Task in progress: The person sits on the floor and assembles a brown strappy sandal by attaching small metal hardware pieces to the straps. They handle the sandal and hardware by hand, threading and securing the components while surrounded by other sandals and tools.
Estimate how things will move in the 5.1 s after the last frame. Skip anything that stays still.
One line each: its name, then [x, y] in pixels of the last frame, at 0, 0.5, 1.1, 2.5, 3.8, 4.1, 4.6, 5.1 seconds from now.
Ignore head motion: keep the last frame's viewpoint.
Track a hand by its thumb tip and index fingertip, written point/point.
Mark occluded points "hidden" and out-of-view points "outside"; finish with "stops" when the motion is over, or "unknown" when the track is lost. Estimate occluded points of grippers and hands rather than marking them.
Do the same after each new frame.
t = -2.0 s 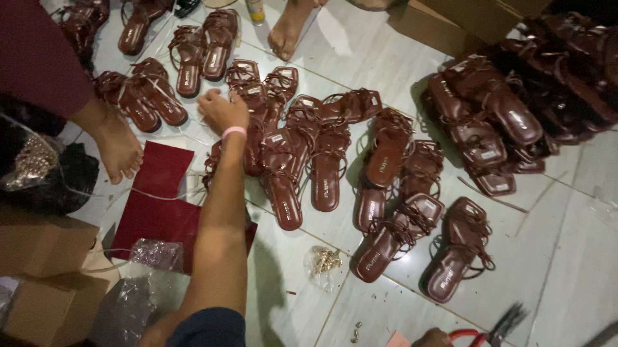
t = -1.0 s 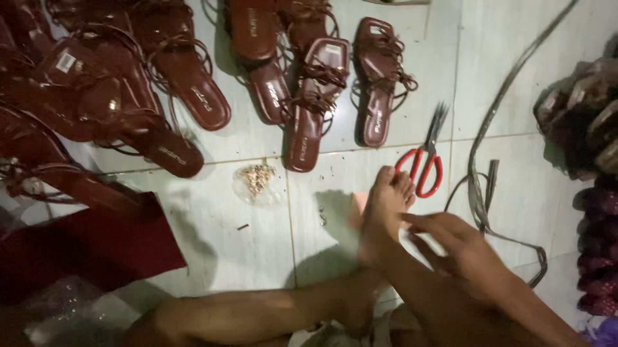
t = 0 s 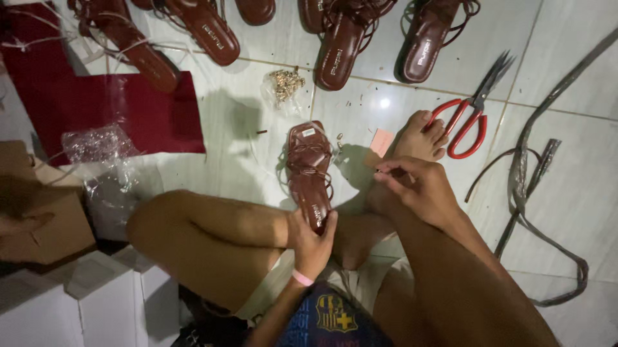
brown strappy sandal: [310, 173] [323, 176] [307, 154] [299, 151] [292, 151] stops
small gold metal end cap: [377, 172] [382, 180] [403, 188] hidden [316, 161] [317, 162] stops
left hand: [336, 214]/[310, 206] [328, 176]/[300, 148] [306, 152]/[306, 143] [311, 172]/[315, 173] [312, 170]/[318, 168] stops
right hand: [382, 179]/[382, 165] [388, 189]/[386, 177] [407, 196]/[411, 186] [371, 120]/[369, 108] [336, 158]/[322, 151] [340, 159]/[323, 149] [335, 159]/[323, 150] [326, 167]/[325, 156]

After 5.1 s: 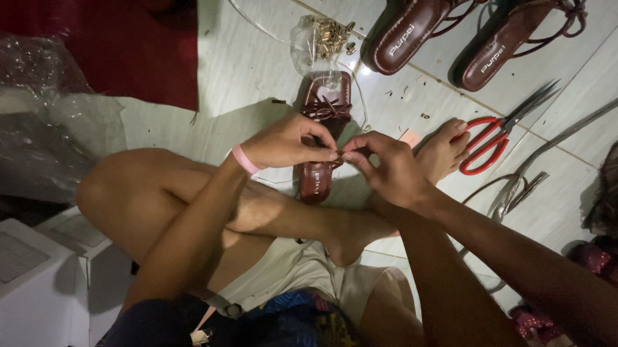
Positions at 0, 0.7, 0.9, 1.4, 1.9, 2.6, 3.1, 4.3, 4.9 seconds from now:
small gold metal end cap: [425, 116] [425, 116] [425, 116] [425, 116] [425, 116] hidden hidden [352, 159] [345, 153]
right hand: [347, 159]/[350, 146] [348, 160]/[343, 152] [347, 161]/[343, 152] [343, 162]/[344, 150] [348, 164]/[345, 152] [433, 129]/[437, 116] [429, 127]/[434, 116] [357, 162]/[349, 156] [352, 152]/[345, 149]

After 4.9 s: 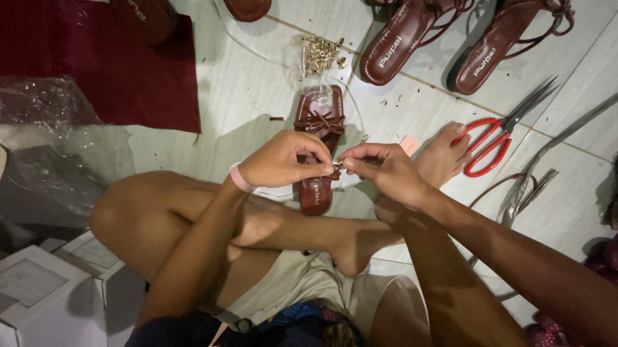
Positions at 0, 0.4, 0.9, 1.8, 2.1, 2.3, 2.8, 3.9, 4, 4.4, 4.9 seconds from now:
small gold metal end cap: [340, 165] [337, 168] [335, 169] [337, 174] [339, 176] [337, 175] [337, 177] [330, 179] [329, 181] [335, 176] [335, 173]
left hand: [329, 172]/[331, 169] [330, 174]/[331, 170] [329, 174]/[331, 173] [331, 178]/[332, 177] [332, 179]/[336, 177] [330, 179]/[336, 179] [329, 180]/[332, 180] [325, 182]/[332, 184] [325, 182]/[333, 183] [327, 178]/[334, 177] [331, 177]/[336, 175]
right hand: [349, 163]/[342, 160] [346, 167]/[339, 166] [346, 172]/[340, 163] [347, 178]/[342, 172] [348, 180]/[342, 173] [348, 176]/[341, 168] [348, 176]/[341, 169] [342, 181]/[335, 173] [342, 182]/[333, 173] [345, 178]/[337, 169] [346, 177]/[339, 169]

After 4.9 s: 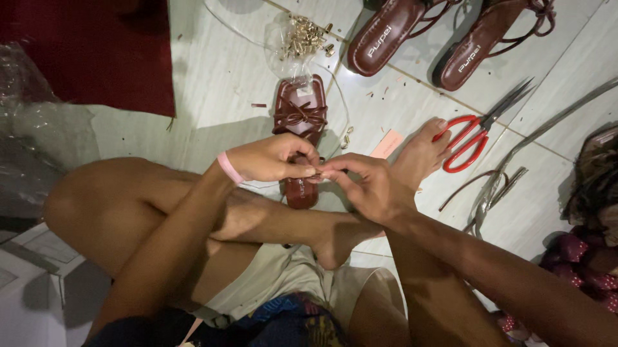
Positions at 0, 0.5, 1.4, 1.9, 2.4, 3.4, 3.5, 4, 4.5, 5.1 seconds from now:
left hand: [315, 175]/[320, 173] [313, 175]/[316, 173] [310, 171]/[313, 167] [307, 171]/[309, 165] [308, 168]/[308, 165] [314, 171]/[311, 164] [314, 171]/[312, 164] [308, 179]/[308, 162] [309, 178]/[311, 161] [309, 178]/[314, 164]
right hand: [330, 176]/[323, 168] [329, 172]/[323, 165] [325, 169]/[321, 166] [326, 170]/[320, 165] [326, 169]/[322, 163] [329, 174]/[324, 172] [326, 169]/[323, 168] stops

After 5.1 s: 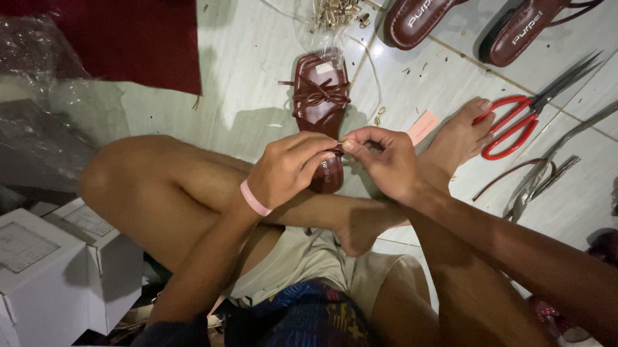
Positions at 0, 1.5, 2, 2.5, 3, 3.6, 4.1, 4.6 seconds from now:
brown strappy sandal: [322, 121] [319, 121] [317, 120] [313, 123] [318, 135] [317, 135] [317, 127] [315, 125]
small gold metal end cap: [341, 144] [336, 144] [334, 151] [332, 147] [334, 145] [335, 155] [336, 145] [335, 148]
left hand: [327, 157]/[332, 141] [326, 147]/[328, 143] [325, 155]/[327, 153] [328, 153]/[329, 157] [325, 147]/[329, 147] [324, 152]/[322, 153] [323, 140]/[327, 139] [323, 146]/[326, 142]

